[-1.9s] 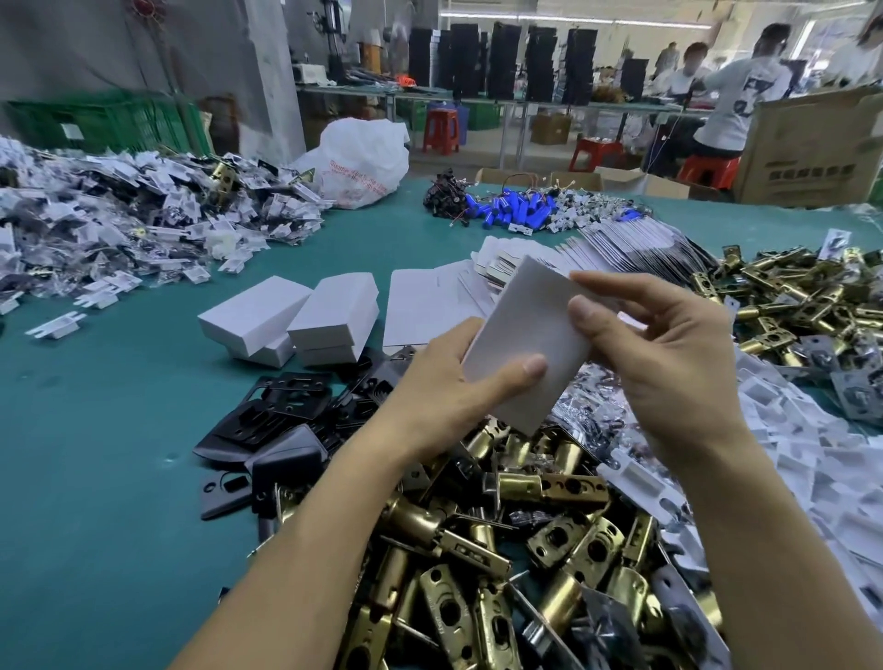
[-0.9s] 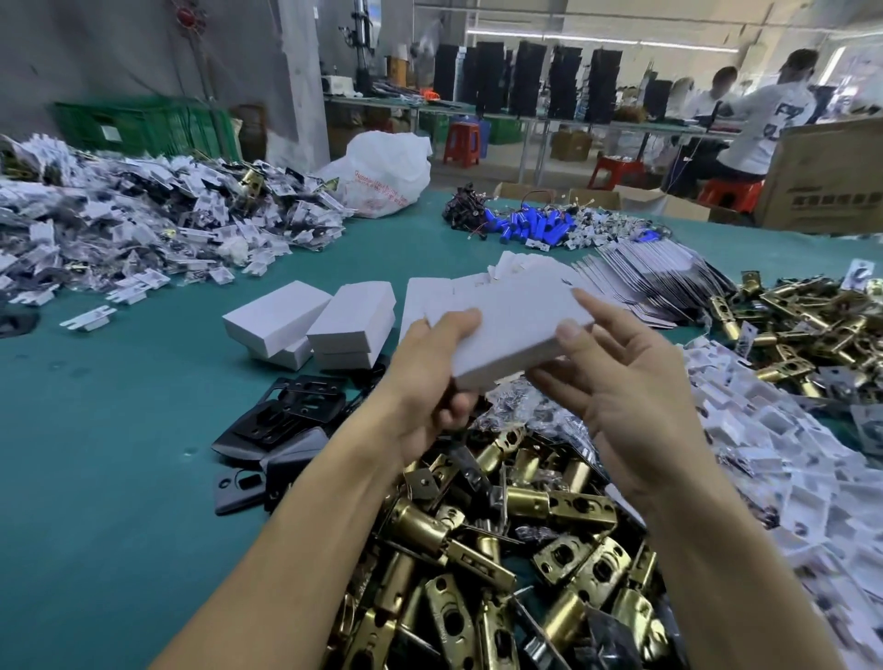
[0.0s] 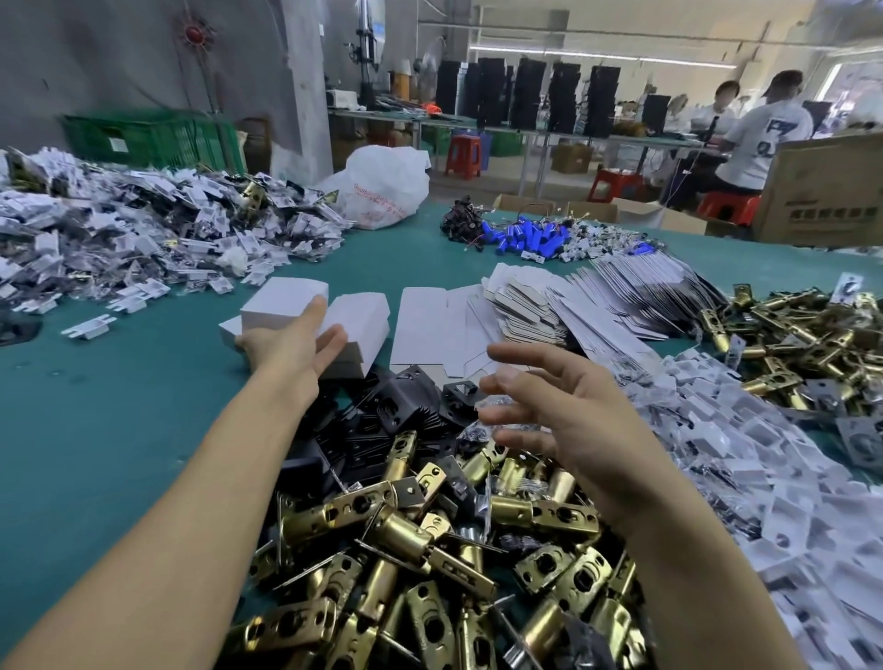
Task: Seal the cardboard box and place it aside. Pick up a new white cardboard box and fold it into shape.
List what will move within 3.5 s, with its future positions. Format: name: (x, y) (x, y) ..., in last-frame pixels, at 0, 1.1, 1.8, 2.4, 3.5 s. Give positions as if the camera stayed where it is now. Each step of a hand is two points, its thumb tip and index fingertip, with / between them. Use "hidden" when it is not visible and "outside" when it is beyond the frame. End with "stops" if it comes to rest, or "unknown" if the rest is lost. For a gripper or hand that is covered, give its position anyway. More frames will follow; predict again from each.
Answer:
white cardboard box: (433, 329) (436, 322) (519, 300) (520, 371) (499, 378)
left hand: (319, 299)/(261, 328) (446, 357)/(422, 337) (472, 299)/(470, 298) (499, 388)/(480, 376) (533, 415)/(507, 323)
right hand: (495, 375)/(486, 354) (511, 373)/(499, 362) (530, 358)/(569, 306) (541, 370)/(589, 360) (531, 358)/(541, 347)

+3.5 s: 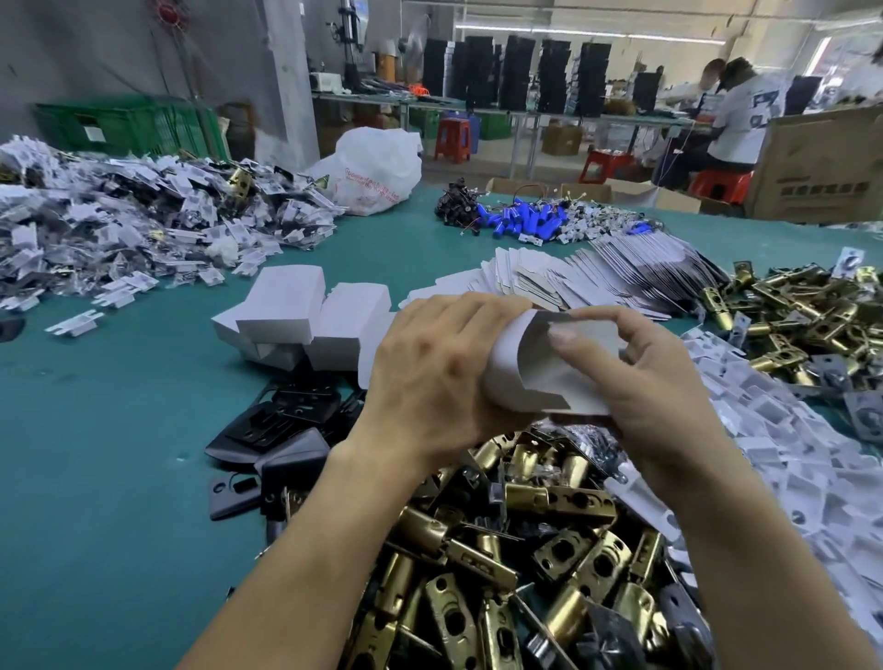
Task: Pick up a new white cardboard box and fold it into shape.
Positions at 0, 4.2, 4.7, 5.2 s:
white cardboard box: (531, 359) (545, 389) (525, 405) (512, 394)
right hand: (545, 340)/(555, 328) (577, 306)/(595, 288) (565, 317)/(556, 301) (556, 316)/(539, 289)

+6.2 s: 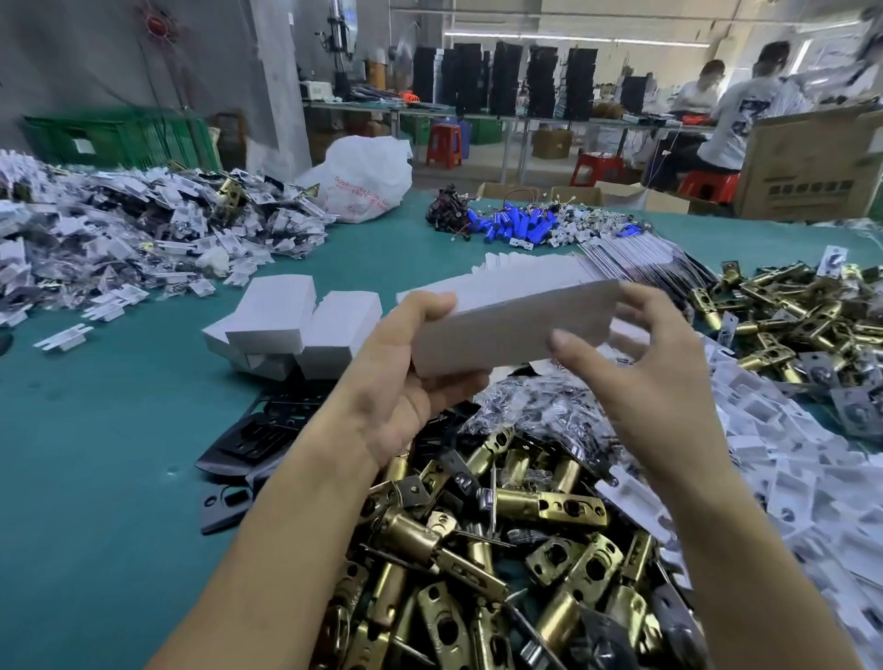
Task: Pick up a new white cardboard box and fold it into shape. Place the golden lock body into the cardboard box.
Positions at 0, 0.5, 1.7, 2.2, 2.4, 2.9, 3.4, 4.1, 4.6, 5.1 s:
white cardboard box: (504, 321) (523, 359) (508, 364) (454, 344) (434, 338) (451, 357) (494, 412) (480, 394) (440, 352) (451, 360)
golden lock body: (548, 507) (548, 507) (548, 507) (548, 507) (547, 506) (591, 401) (645, 312) hidden hidden hidden
left hand: (463, 307)/(463, 316) (526, 458)/(545, 372) (523, 424)/(564, 383) (497, 416)/(494, 347) (479, 389)/(475, 332) (487, 422)/(496, 373) (479, 509)/(522, 444) (478, 504)/(510, 438) (418, 301)/(485, 323) (481, 446)/(522, 358)
right hand: (551, 330)/(596, 279) (559, 352)/(587, 320) (536, 391)/(515, 313) (539, 493)/(526, 429) (555, 551)/(546, 488) (613, 413)/(588, 382) (687, 299)/(663, 257) (579, 302)/(574, 278) (626, 414)/(601, 390) (652, 415)/(619, 375)

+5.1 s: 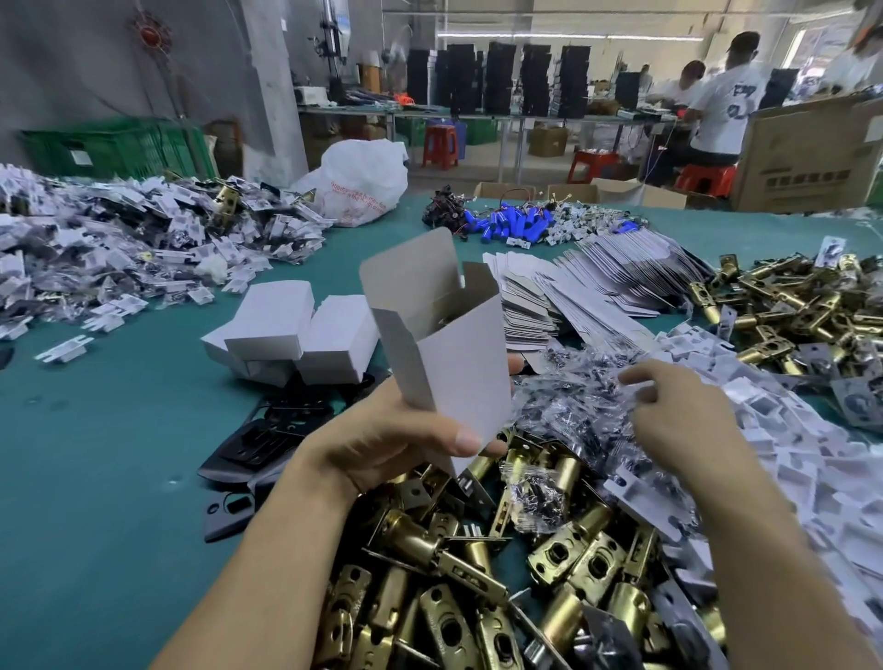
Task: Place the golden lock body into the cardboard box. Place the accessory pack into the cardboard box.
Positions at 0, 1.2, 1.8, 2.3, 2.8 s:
white cardboard box: (448, 362) (472, 388) (469, 386) (457, 379) (450, 367)
white plastic accessory piece: (648, 500) (648, 500) (648, 500) (652, 514) (561, 277)
left hand: (480, 447)/(520, 358) (493, 481)/(534, 405) (490, 474)/(522, 394) (504, 466)/(521, 392) (502, 513)/(527, 407)
right hand: (653, 411)/(618, 372) (643, 407)/(660, 369) (600, 521)/(600, 472) (628, 519)/(615, 502) (584, 274)/(624, 246)

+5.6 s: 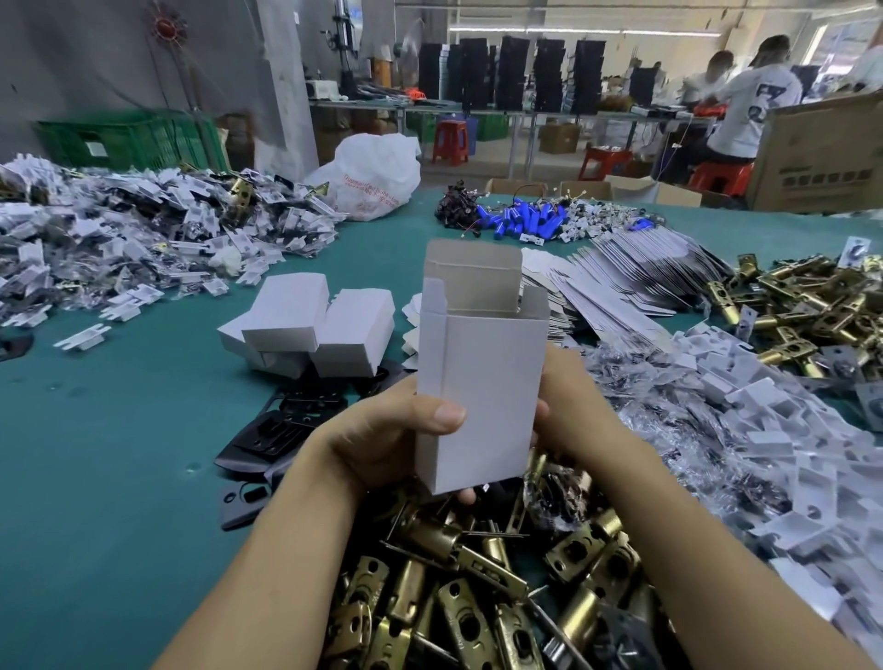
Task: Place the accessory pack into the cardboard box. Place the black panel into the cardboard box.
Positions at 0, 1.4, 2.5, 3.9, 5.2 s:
white cardboard box: (479, 384) (472, 374) (491, 417) (450, 358) (481, 415)
black panel: hidden (574, 351) (493, 342) hidden hidden
left hand: (471, 423)/(530, 389) (455, 388)/(508, 367) (475, 495)/(546, 438) (377, 282)/(525, 333) (444, 392)/(523, 406)
right hand: (511, 380)/(511, 388) (572, 334)/(573, 337) (502, 313)/(498, 301) (571, 425)/(567, 401) (535, 298)/(511, 282)

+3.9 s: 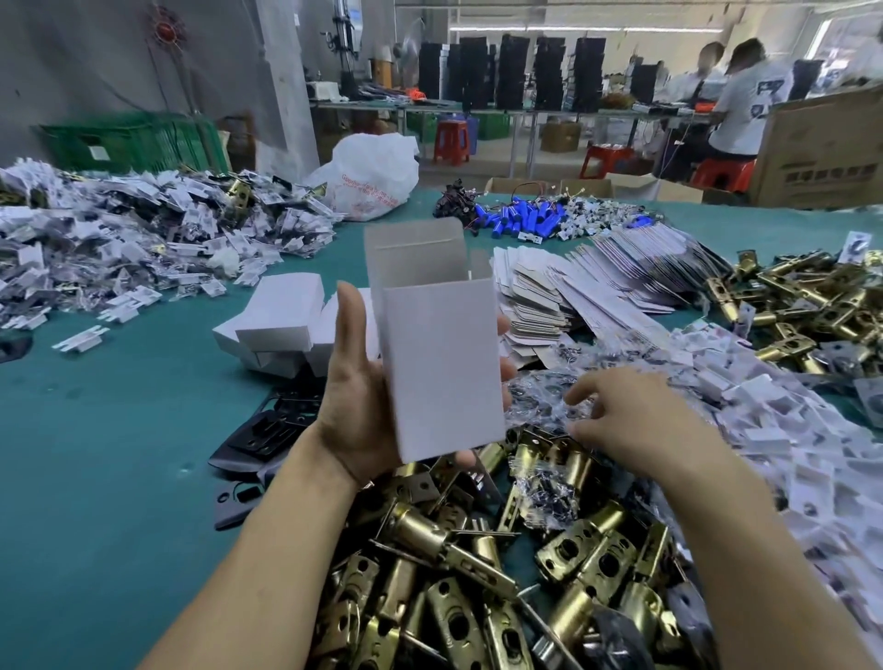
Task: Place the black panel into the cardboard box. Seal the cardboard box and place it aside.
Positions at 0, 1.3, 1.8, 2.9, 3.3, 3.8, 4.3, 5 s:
white cardboard box: (439, 356) (469, 413) (467, 415) (518, 404) (526, 428) (521, 440) stops
left hand: (364, 281)/(516, 331) (428, 389)/(515, 404) (436, 380)/(522, 399) (531, 374)/(488, 308) (530, 384)/(530, 363) (516, 378)/(472, 339) (515, 378)/(501, 333) (522, 387)/(509, 328)
right hand: (565, 423)/(562, 400) (521, 295)/(496, 279) (503, 352)/(465, 379) (539, 396)/(526, 324) (553, 397)/(563, 384) (546, 357)/(528, 335) (535, 388)/(531, 361) (537, 362)/(539, 360)

